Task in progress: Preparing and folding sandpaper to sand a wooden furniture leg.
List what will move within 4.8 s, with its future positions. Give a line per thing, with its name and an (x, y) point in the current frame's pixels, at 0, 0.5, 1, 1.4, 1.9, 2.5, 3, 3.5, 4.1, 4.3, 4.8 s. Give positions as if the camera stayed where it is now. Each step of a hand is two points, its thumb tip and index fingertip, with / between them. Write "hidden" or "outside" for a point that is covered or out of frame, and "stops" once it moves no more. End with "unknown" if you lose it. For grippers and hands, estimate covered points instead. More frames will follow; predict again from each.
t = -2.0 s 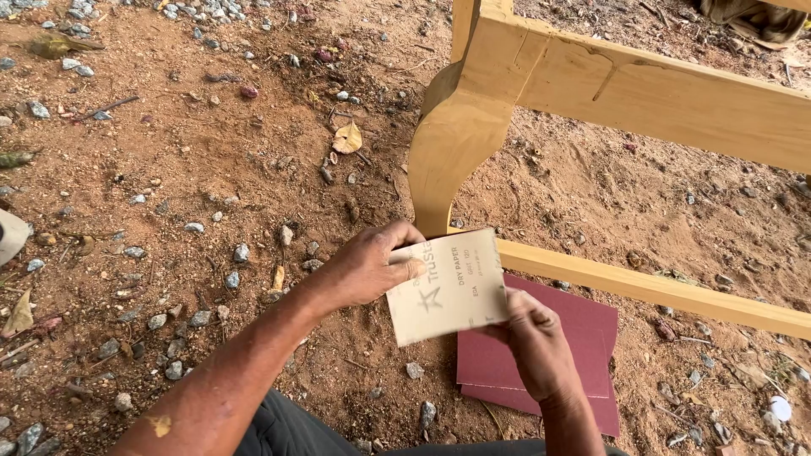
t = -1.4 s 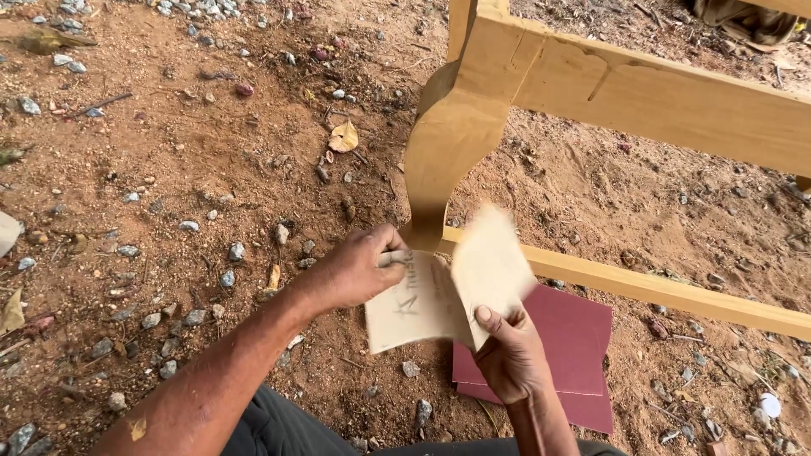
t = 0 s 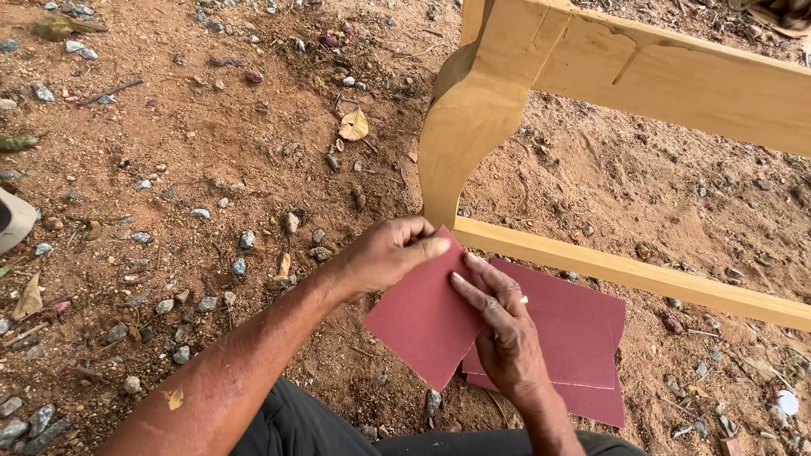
maroon sandpaper piece with beige printed back: (427, 314) (443, 328) (444, 317) (435, 318) (442, 313) (432, 322) (441, 304) (448, 346) (501, 321) (503, 321) (490, 312)
left hand: (441, 246)/(434, 260) (466, 292)/(455, 277) (473, 260)/(461, 261) (464, 264)/(449, 261) (459, 267)/(443, 268) (459, 247)/(443, 256) (445, 234)/(431, 250) (492, 287)/(483, 278) (488, 378)/(520, 290) (486, 376)/(514, 293) (472, 286)/(487, 277)
right hand: (490, 310)/(452, 283) (485, 295)/(479, 291) (487, 295)/(483, 296) (491, 298)/(484, 293) (505, 286)/(486, 283) (493, 294)/(490, 292) (515, 283)/(510, 276) (482, 313)/(472, 268) (546, 278)/(498, 250) (560, 282)/(494, 251) (551, 288)/(502, 250)

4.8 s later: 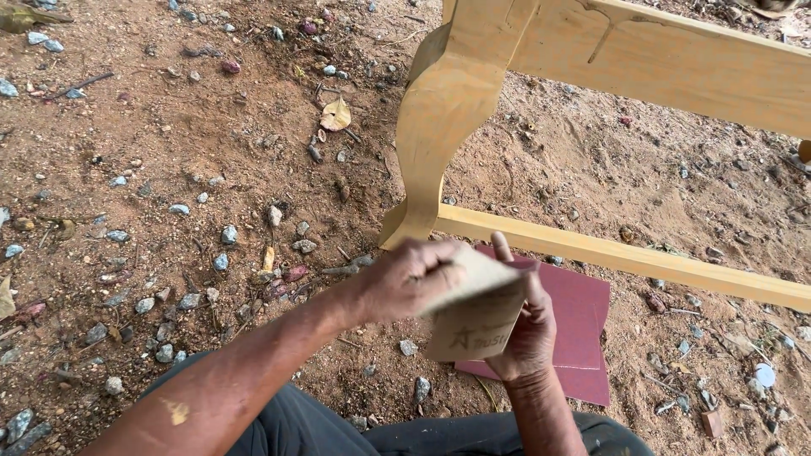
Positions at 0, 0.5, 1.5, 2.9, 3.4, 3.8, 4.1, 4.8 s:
maroon sandpaper piece with beige printed back: (479, 304) (424, 284) (429, 327) (448, 310) (459, 281) (457, 268) (468, 263) (403, 231)
left hand: (460, 278)/(475, 269) (405, 226)/(415, 216) (456, 297)/(439, 290) (422, 283)/(406, 267) (410, 238)/(395, 235) (380, 240)/(382, 214) (393, 208)/(385, 211) (364, 189)/(360, 190)
right hand: (538, 278)/(490, 241) (482, 288)/(477, 277) (469, 303)/(464, 293) (515, 303)/(512, 305) (541, 285)/(542, 278) (558, 277)/(561, 272) (576, 273)/(568, 279) (649, 291)/(636, 305)

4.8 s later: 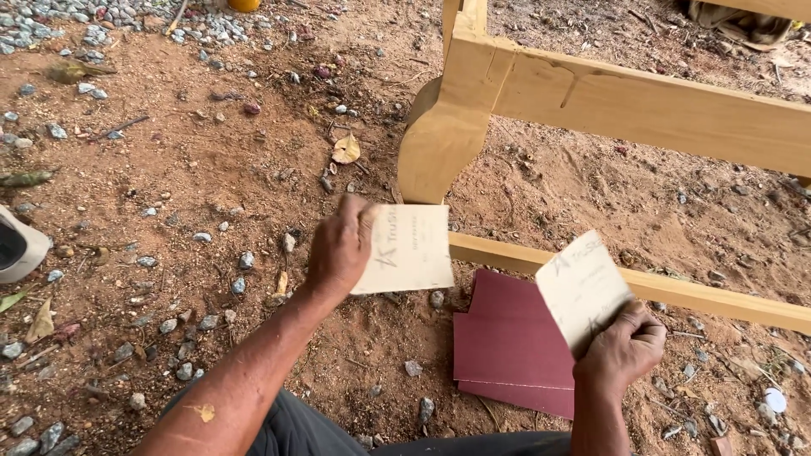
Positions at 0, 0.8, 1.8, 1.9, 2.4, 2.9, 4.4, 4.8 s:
maroon sandpaper piece with beige printed back: (405, 248) (453, 306) (587, 259) (582, 256) (574, 251) (572, 252) (547, 303) (547, 303)
maroon sandpaper strip with beige printed back: (520, 351) (520, 351) (528, 333) (529, 333) (535, 334) (536, 346) (409, 292) (439, 296)
left hand: (369, 210)/(366, 211) (427, 252)/(435, 265) (492, 373)/(497, 303) (484, 383)/(490, 301) (487, 378)/(493, 301) (482, 350)/(500, 316) (382, 254)/(370, 245) (438, 279)/(442, 276)
right hand: (640, 305)/(629, 319) (492, 302)/(494, 287) (604, 281)/(605, 280) (601, 279)/(605, 275) (592, 278)/(593, 269) (591, 280)/(593, 273) (470, 388)/(453, 371) (472, 317)/(480, 278)

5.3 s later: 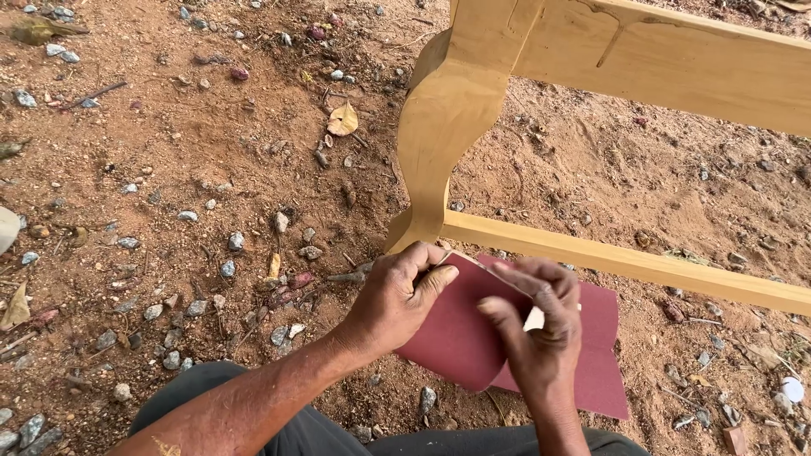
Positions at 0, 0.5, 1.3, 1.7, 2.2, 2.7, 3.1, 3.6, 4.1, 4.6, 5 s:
left hand: (451, 273)/(442, 276) (462, 277)/(457, 263) (458, 271)/(455, 271) (457, 272)/(456, 270) (460, 275)/(457, 268) (459, 275)/(455, 271) (445, 264)/(443, 266) (446, 264)/(442, 262) (446, 261)/(432, 248) (446, 261)/(432, 253) (441, 265)/(440, 256)
right hand: (480, 311)/(496, 275) (502, 299)/(502, 282) (503, 301)/(503, 281) (501, 300)/(502, 281) (502, 300)/(502, 279) (499, 300)/(500, 279) (504, 301)/(515, 272) (507, 301)/(513, 282) (505, 301)/(510, 282) stops

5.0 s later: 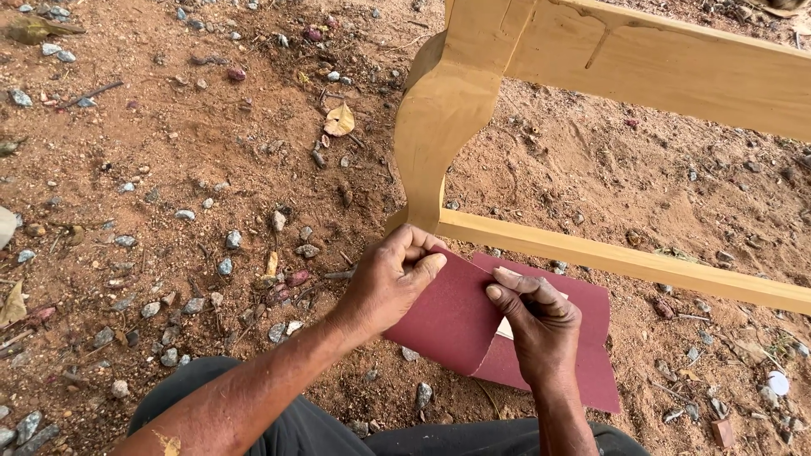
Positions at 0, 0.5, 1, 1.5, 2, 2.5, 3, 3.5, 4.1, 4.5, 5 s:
maroon sandpaper strip with beige printed back: (450, 314) (432, 339) (456, 261) (459, 266) (454, 262) (449, 255) (447, 250) (444, 240) (448, 251) (460, 277) (457, 271)
left hand: (436, 261)/(435, 252) (438, 307)/(418, 303) (416, 233)/(409, 248) (427, 236)/(416, 249) (419, 228)/(409, 244) (414, 225)/(405, 242) (407, 218)/(402, 234) (397, 211)/(394, 231) (409, 225)/(404, 244) (431, 244)/(423, 256) (421, 236)/(413, 251)
right hand: (496, 295)/(501, 276) (459, 308)/(455, 297) (474, 307)/(484, 260) (466, 291)/(467, 273) (475, 289)/(473, 286) (475, 287)/(471, 285) (461, 292)/(453, 297) (449, 306)/(442, 312) (495, 306)/(488, 287) (492, 292)/(489, 285) (525, 280)/(508, 300)

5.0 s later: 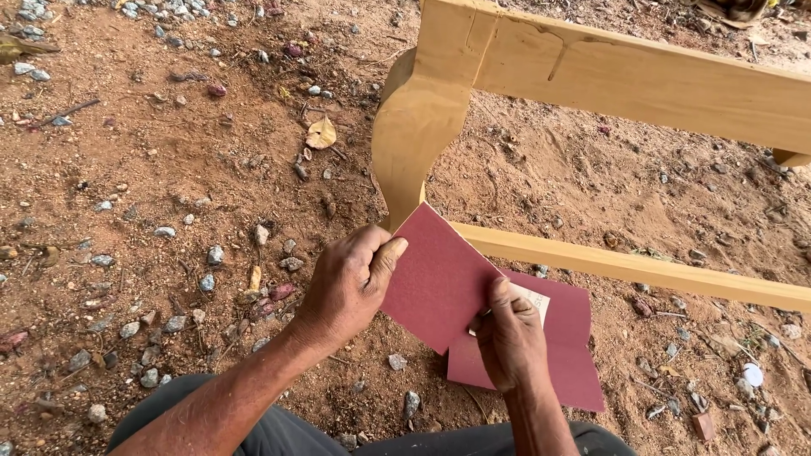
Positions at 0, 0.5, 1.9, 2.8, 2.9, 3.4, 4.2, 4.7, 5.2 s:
maroon sandpaper strip with beige printed back: (436, 279) (443, 288) (432, 246) (423, 333) (422, 340) (415, 333) (410, 318) (414, 332) (394, 331)
left hand: (398, 245)/(392, 260) (414, 260)/(406, 275) (384, 237)/(382, 256) (439, 287)/(426, 289) (440, 287)/(427, 290) (432, 275)/(417, 279) (416, 257)/(407, 273) (440, 283)/(418, 293) (421, 270)/(402, 274)
right hand: (504, 285)/(488, 306) (503, 280)/(490, 290) (475, 286)/(451, 285) (454, 301)/(445, 291) (454, 299)/(442, 297) (450, 298)/(440, 299) (470, 295)/(451, 287) (448, 301)/(443, 296) (445, 300)/(438, 294)

